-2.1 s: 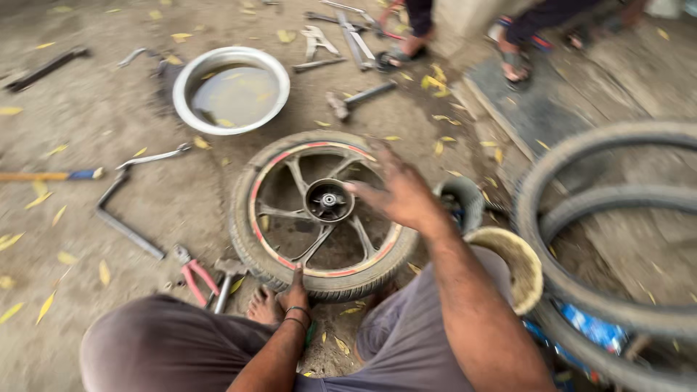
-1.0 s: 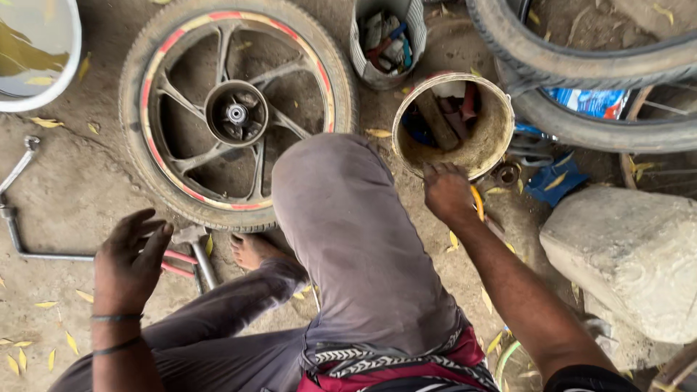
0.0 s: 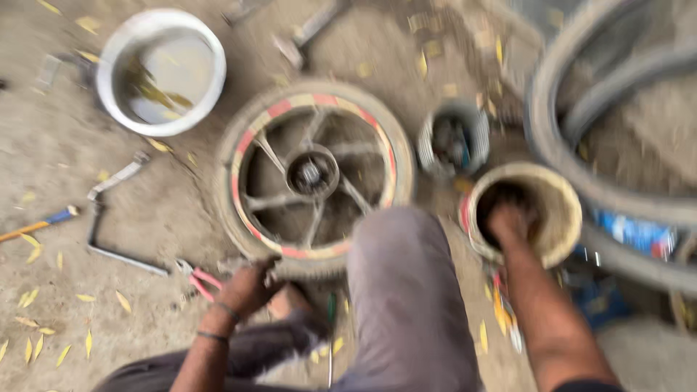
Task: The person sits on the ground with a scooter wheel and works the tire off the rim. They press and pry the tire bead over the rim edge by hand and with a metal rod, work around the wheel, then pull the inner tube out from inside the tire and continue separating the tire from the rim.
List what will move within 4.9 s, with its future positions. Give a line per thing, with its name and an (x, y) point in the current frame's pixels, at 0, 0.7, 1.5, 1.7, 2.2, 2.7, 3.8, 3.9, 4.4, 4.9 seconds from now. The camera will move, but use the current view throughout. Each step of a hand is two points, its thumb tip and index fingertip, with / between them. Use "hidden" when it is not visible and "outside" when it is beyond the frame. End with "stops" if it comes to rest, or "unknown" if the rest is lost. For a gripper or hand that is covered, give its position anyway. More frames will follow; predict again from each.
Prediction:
spoked alloy wheel with tire: (313, 176) (313, 176) (313, 176) (313, 176) (313, 176) (313, 176) (273, 185) (273, 188) (287, 172) (296, 163)
cream and red plastic bucket: (521, 216) (468, 207) stops
flat brown wooden block: (512, 229) (546, 246) (495, 258) hidden hidden hidden hidden hidden hidden hidden
left hand: (283, 285)/(275, 262) (272, 291)/(267, 265) (276, 295)/(273, 271) (275, 298)/(272, 272) (275, 297)/(270, 274) (280, 297)/(278, 273) (307, 256)/(302, 243) (307, 248)/(301, 235) (275, 217)/(267, 209) (276, 186)/(275, 182)
right hand: (492, 207)/(495, 196) (512, 242)/(552, 242) (477, 250)/(492, 248) (482, 250)/(491, 250) (472, 225)/(485, 213) (486, 214)/(500, 211) (554, 217)/(558, 218) (612, 183)/(614, 182) (292, 178)/(305, 160) (336, 166)/(333, 171)

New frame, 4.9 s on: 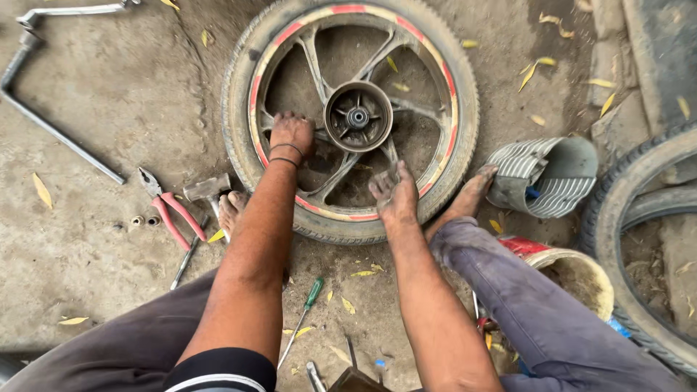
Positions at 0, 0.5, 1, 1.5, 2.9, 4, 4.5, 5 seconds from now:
spoked alloy wheel with tire: (352, 118) (362, 139) (360, 143) (360, 138) stops
small flat metal valve tool: (392, 172) (423, 146) hidden hidden hidden hidden hidden hidden
left hand: (315, 133)/(313, 127) (362, 181)/(342, 173) (369, 189)/(362, 188) (379, 185)/(374, 192) (386, 193)/(369, 197) (385, 187)/(372, 190) (385, 190)/(370, 194) (388, 183)/(372, 182)
right hand: (405, 150)/(395, 151) (431, 124)/(430, 122) (370, 197)/(381, 186) (369, 191)/(378, 188) (384, 202)/(384, 201) (376, 215)/(382, 203) (381, 208)/(382, 199) (382, 197)/(384, 198)

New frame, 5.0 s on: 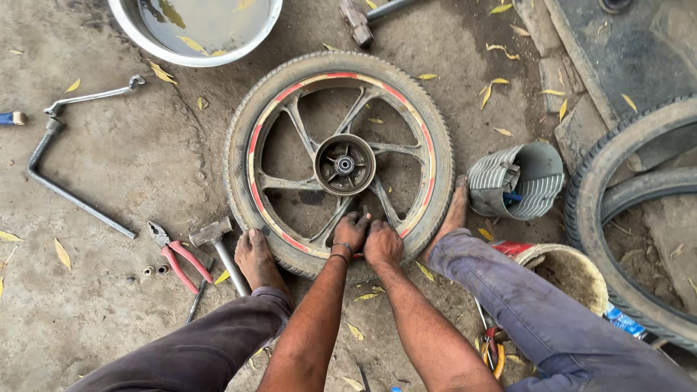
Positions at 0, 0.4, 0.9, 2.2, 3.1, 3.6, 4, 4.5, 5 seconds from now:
small flat metal valve tool: hidden (410, 195) hidden (471, 205) (683, 103) (670, 104) (651, 108) (638, 112) (636, 113)
left hand: (376, 205)/(362, 207) (371, 202)/(372, 214) (372, 209)/(372, 220) (374, 207)/(373, 216) (381, 235)/(378, 228) stops
right hand: (371, 218)/(373, 219) (404, 173)/(404, 186) (517, 264)/(522, 272) (487, 228)/(503, 220) (678, 121)/(649, 126) (663, 124)/(643, 132) (645, 130)/(627, 137) (636, 135)/(619, 142) (634, 136)/(614, 143)

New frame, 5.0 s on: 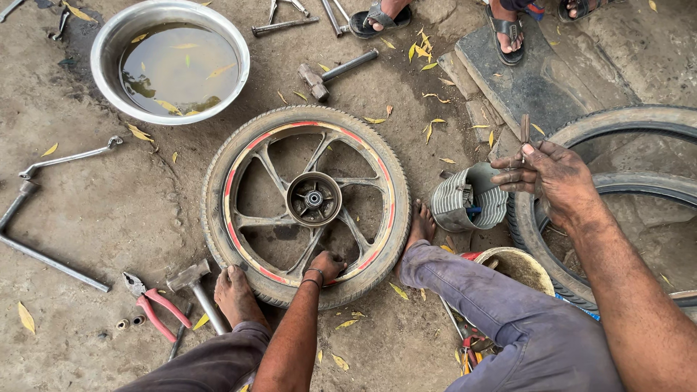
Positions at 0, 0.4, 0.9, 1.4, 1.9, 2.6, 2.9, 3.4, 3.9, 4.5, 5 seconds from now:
small flat metal valve tool: (525, 131) (522, 131) (518, 125) (518, 124) (605, 93) (507, 190) (420, 222) hidden hidden (361, 331) (361, 331)
hammer with shiny steel handle: (199, 292) (199, 292) (199, 292) (199, 292) (199, 292) (199, 292) (199, 292) (199, 292) (199, 292) (190, 276) (193, 220)
left hand: (352, 263)/(348, 261) (353, 262)/(348, 261) (352, 263)/(347, 261) (352, 263)/(347, 260) (353, 263)/(342, 264) (355, 261)/(346, 259) (356, 261)/(344, 260) (353, 261)/(345, 258) (339, 243)/(333, 237) (184, 277)/(187, 280) (207, 214)/(197, 224)
right hand: (527, 147)/(517, 154) (526, 146)/(515, 154) (510, 154)/(520, 145) (517, 151)/(525, 148) (579, 122)/(581, 131) (506, 182)/(506, 188) (435, 246)/(436, 240) (381, 310)/(382, 304) (352, 252)/(359, 242) (312, 277)/(316, 267) (299, 258)/(308, 245)

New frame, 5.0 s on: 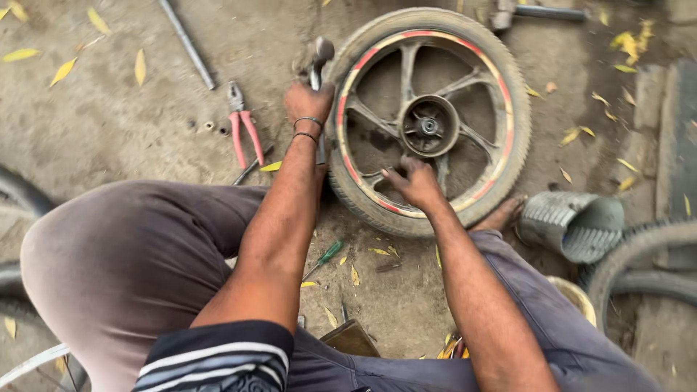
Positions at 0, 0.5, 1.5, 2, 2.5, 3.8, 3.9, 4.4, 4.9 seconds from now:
spoked alloy wheel with tire: (428, 123) (428, 123) (416, 124) (413, 125) (418, 129) (423, 131) (423, 131) (423, 131) (411, 125)
hammer with shiny steel handle: (318, 74) (493, 134) (541, 97) (563, 80) hidden (387, 46) (345, 65) (434, 244) (407, 255)
left hand: (335, 76)/(318, 80) (463, 110)/(448, 105) (344, 117)/(311, 75) (344, 124)/(312, 80) (342, 135)/(312, 94) (327, 98)/(292, 79) (304, 89)/(273, 83) (309, 95)/(290, 94) (391, 129)/(393, 116)
right hand: (382, 173)/(395, 167) (472, 147)/(461, 160) outside (538, 81)/(537, 96) unknown

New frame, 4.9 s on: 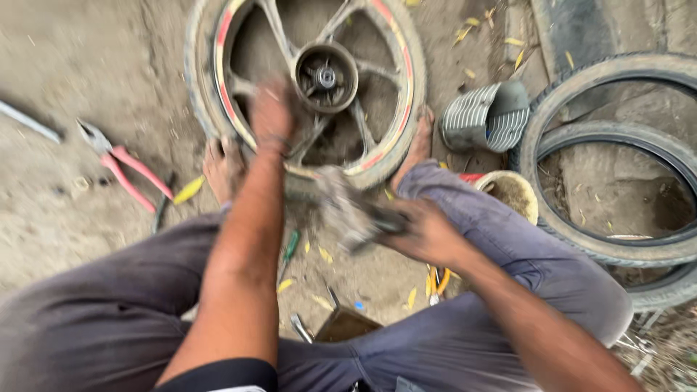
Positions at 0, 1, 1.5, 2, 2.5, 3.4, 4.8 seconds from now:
spoked alloy wheel with tire: (309, 81) (396, 49) outside (308, 61) (320, 93) (272, 84) (296, 67)
hammer with shiny steel handle: (359, 215) outside outside outside outside (610, 158) outside
left hand: (289, 95)/(284, 80) (507, 13)/outside outside (248, 85)/(251, 62) (333, 179)/(315, 154) (254, 155)/(226, 199) (365, 168)/(357, 151)
right hand: (377, 240)/(379, 221) (636, 155)/(614, 182) outside outside outside/(675, 194) (608, 130)/(595, 165) (670, 54)/outside

